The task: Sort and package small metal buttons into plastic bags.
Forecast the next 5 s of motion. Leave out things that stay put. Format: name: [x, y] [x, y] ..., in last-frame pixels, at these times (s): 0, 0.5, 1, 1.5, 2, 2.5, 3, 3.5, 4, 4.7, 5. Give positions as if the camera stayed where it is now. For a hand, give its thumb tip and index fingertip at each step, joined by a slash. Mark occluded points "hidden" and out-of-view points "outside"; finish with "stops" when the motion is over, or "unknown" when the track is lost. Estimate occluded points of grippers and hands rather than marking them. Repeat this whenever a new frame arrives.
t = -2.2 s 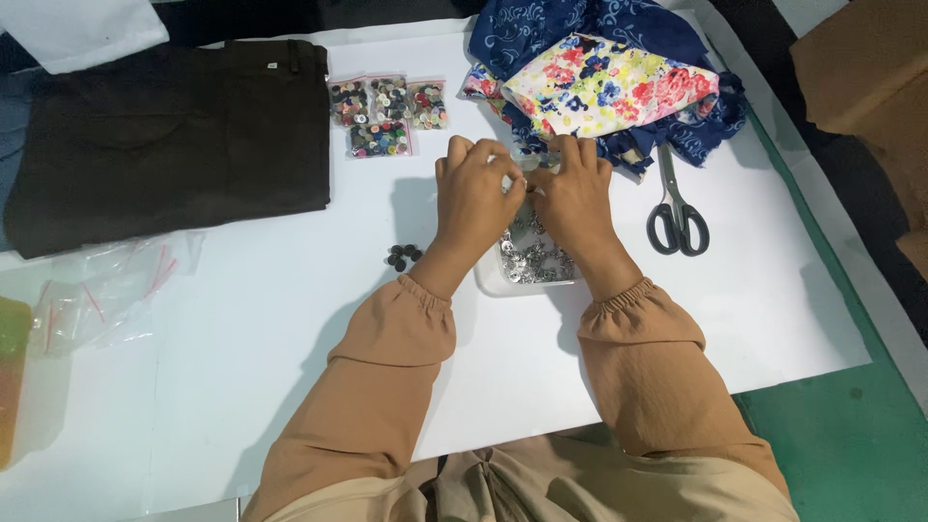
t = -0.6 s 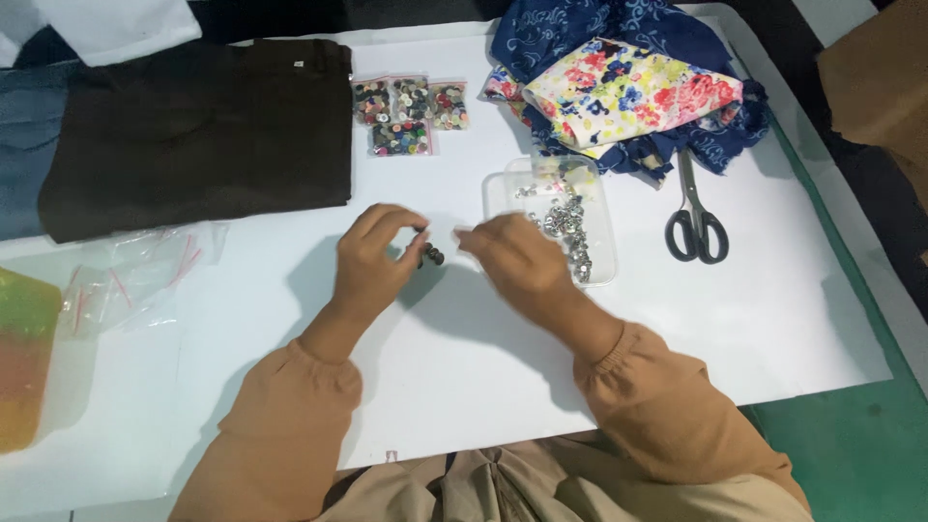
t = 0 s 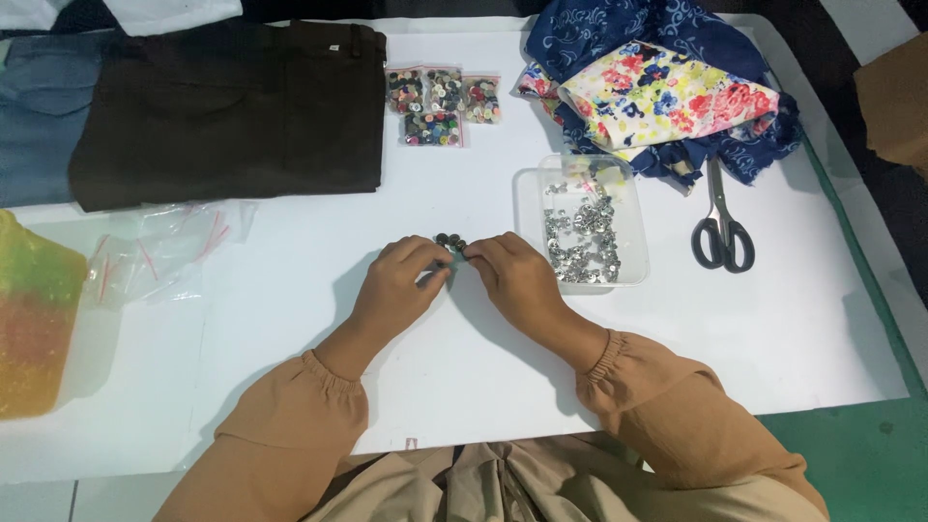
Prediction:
small clear zip bag with red seal: hidden hidden hidden [170, 237] [170, 237] [185, 234] [319, 184] [364, 209] [387, 231] stops
left hand: [444, 268]/[447, 259] [447, 273]/[448, 259] [243, 232]/[228, 221] [172, 279]/[141, 240] [156, 260]/[157, 256] [185, 245]/[162, 241] [309, 185]/[315, 179] [365, 204]/[359, 211] [387, 229]/[388, 219] [413, 237]/[400, 202] [411, 233]/[391, 198]
right hand: [475, 258]/[470, 253] [479, 256]/[470, 248] [384, 341]/[395, 347] [217, 283]/[208, 275] [207, 253]/[205, 252] [214, 251]/[214, 246] [324, 206]/[327, 203] [377, 207]/[372, 199] [409, 225]/[399, 217] [406, 226]/[405, 209] [454, 220]/[441, 216]

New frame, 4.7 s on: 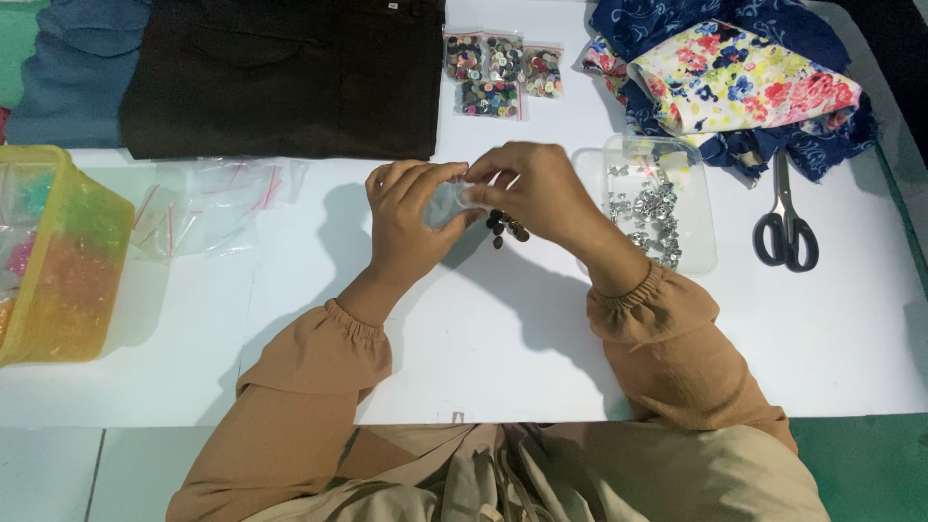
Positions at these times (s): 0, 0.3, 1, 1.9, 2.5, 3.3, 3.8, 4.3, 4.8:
dark round metal button: [496, 215] [496, 215] [495, 213] [467, 182] hidden hidden hidden hidden hidden
dark round metal button: [492, 223] [492, 223] [492, 223] [492, 223] [492, 223] [495, 206] [469, 178] hidden hidden
right hand: [469, 194]/[468, 177] [512, 194]/[498, 188] [507, 208]/[496, 207] [481, 181]/[470, 175] [513, 204]/[496, 204] [507, 207]/[494, 199] [482, 184]/[470, 166] [527, 210]/[513, 207] [523, 230]/[511, 226]

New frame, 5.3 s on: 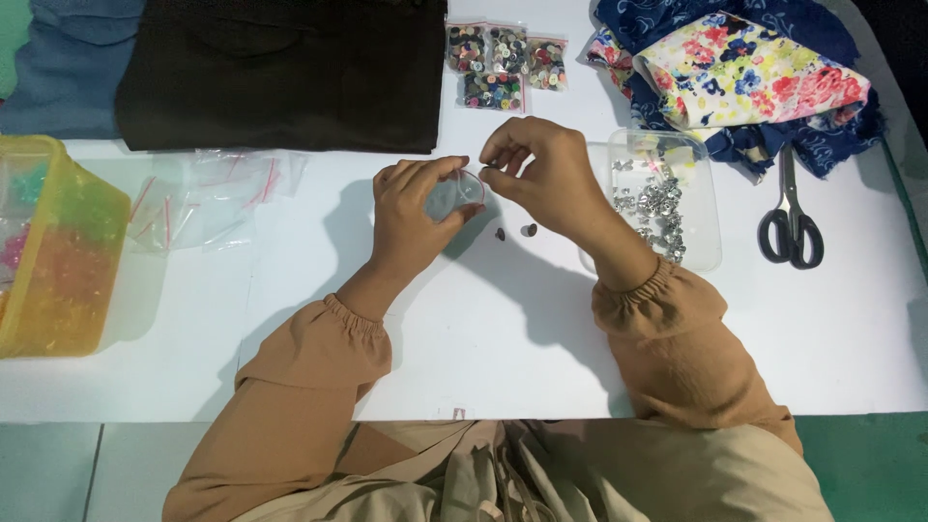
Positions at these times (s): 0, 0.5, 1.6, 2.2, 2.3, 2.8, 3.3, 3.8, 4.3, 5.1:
small clear zip bag with red seal: [458, 194] [457, 194] [457, 190] [457, 192] [457, 194] [461, 198] [460, 191] [476, 203] [471, 190] [243, 274]
dark round metal button: [500, 233] [500, 233] [498, 230] [508, 212] [505, 201] [476, 185] hidden hidden hidden hidden
left hand: [479, 204]/[464, 162] [477, 205]/[464, 164] [476, 204]/[464, 162] [477, 205]/[464, 162] [476, 204]/[465, 162] [477, 208]/[468, 169] [478, 209]/[462, 158] [466, 182]/[459, 174] [482, 218]/[473, 192] [286, 308]/[261, 262]
right hand: [489, 173]/[484, 157] [475, 175]/[468, 165] [508, 234]/[492, 230] [514, 216]/[505, 214] [512, 207]/[504, 200] [475, 185]/[473, 175] [482, 193]/[477, 187] [488, 180]/[478, 167] [492, 165]/[481, 131] [244, 240]/[220, 212]

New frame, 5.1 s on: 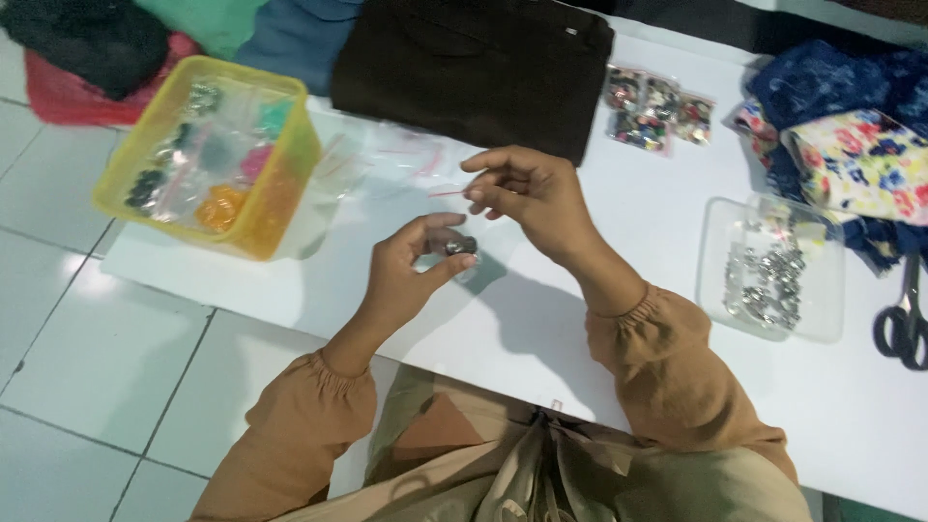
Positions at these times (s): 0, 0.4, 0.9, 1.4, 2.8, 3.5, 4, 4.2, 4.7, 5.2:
small clear zip bag with red seal: [455, 222] [268, 201] [150, 147] [181, 148] hidden hidden hidden hidden hidden hidden
left hand: [474, 260]/[462, 218] [295, 231]/[254, 185] [91, 131]/[115, 127] [151, 156]/[166, 149] [754, 273]/[766, 266] [761, 268]/[776, 256] [759, 260]/[763, 263] [763, 260]/[768, 262] [755, 257]/[762, 259] [778, 250]/[781, 254]
right hand: [473, 195]/[466, 167] [279, 183]/[277, 166] [215, 135]/[186, 150] [209, 168]/[207, 172] [835, 268]/[825, 248] [807, 279]/[809, 265] [808, 275]/[808, 266] [820, 264]/[814, 257] [811, 272]/[806, 263] [801, 274]/[803, 270]

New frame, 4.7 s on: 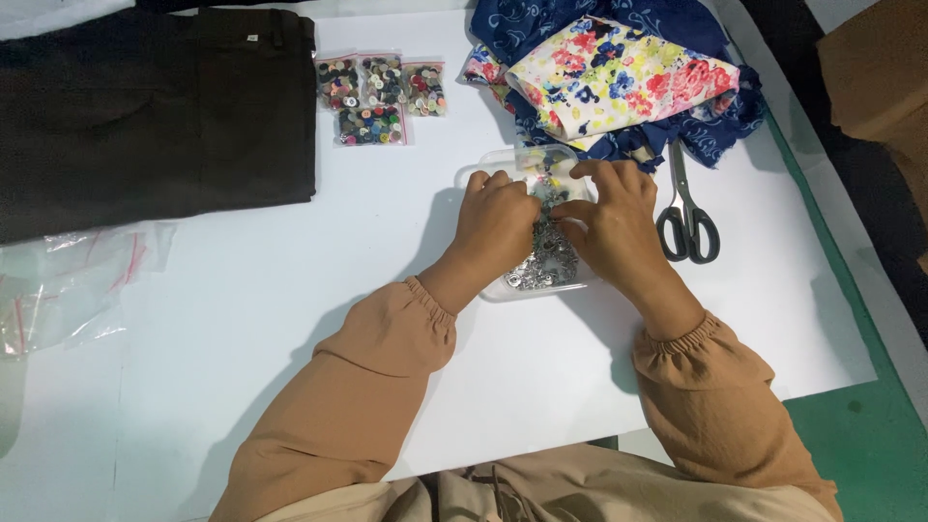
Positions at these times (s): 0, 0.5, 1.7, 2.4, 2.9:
small silver metal fastener: hidden hidden [540, 199] [500, 226] [378, 261]
left hand: [520, 224]/[528, 223] [534, 210]/[535, 215] [534, 209]/[544, 182] [494, 238]/[495, 212] [355, 265]/[356, 233]
right hand: [569, 221]/[560, 215] [563, 225]/[562, 222] [555, 207]/[547, 191] [512, 222]/[507, 212] [396, 262]/[388, 258]

